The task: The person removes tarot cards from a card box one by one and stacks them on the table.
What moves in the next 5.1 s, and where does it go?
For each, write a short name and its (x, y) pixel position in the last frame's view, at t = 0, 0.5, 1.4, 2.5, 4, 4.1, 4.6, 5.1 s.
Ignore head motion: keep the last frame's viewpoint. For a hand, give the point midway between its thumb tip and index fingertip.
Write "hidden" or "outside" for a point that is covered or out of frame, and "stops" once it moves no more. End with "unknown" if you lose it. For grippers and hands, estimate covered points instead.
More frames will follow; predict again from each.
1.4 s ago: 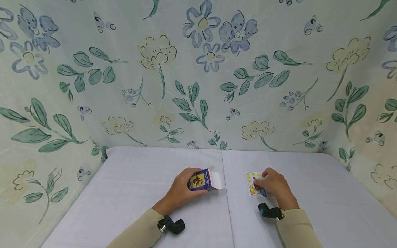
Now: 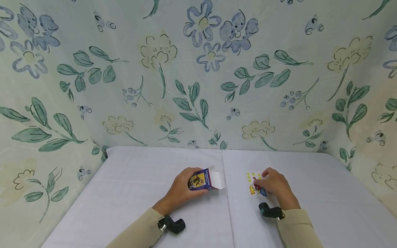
right hand: (264, 181) (265, 179) (247, 171) (232, 171) (217, 179) stops

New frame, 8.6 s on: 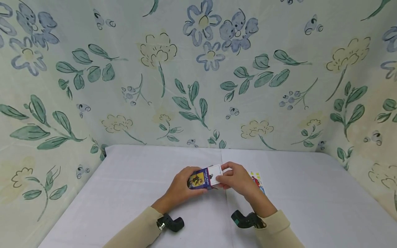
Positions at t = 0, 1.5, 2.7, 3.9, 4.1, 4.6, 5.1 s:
tarot card with black cloaked figure: (215, 174) (219, 169) (226, 165) (233, 161) (235, 161) (239, 162) (242, 162)
right hand: (220, 174) (230, 167) (240, 161) (247, 157) (248, 157) (251, 155) (254, 154)

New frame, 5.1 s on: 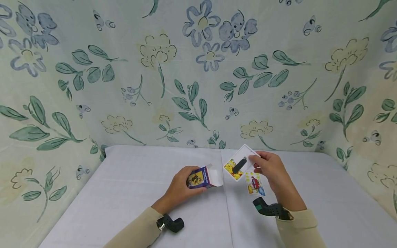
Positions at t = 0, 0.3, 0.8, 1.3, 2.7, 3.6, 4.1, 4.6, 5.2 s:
tarot card with black cloaked figure: (241, 163) (243, 162) (246, 159) (250, 160) (257, 157) (260, 159) (260, 160) (260, 162) (259, 167)
right hand: (253, 155) (256, 153) (259, 152) (262, 154) (268, 152) (267, 152) (268, 155) (268, 157) (266, 162)

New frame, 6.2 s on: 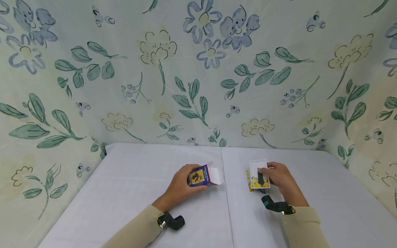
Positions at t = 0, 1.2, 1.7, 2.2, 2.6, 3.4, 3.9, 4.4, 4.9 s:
tarot card with black cloaked figure: (259, 174) (257, 179) (257, 180) stops
right hand: (266, 169) (264, 174) (264, 175) (265, 177) stops

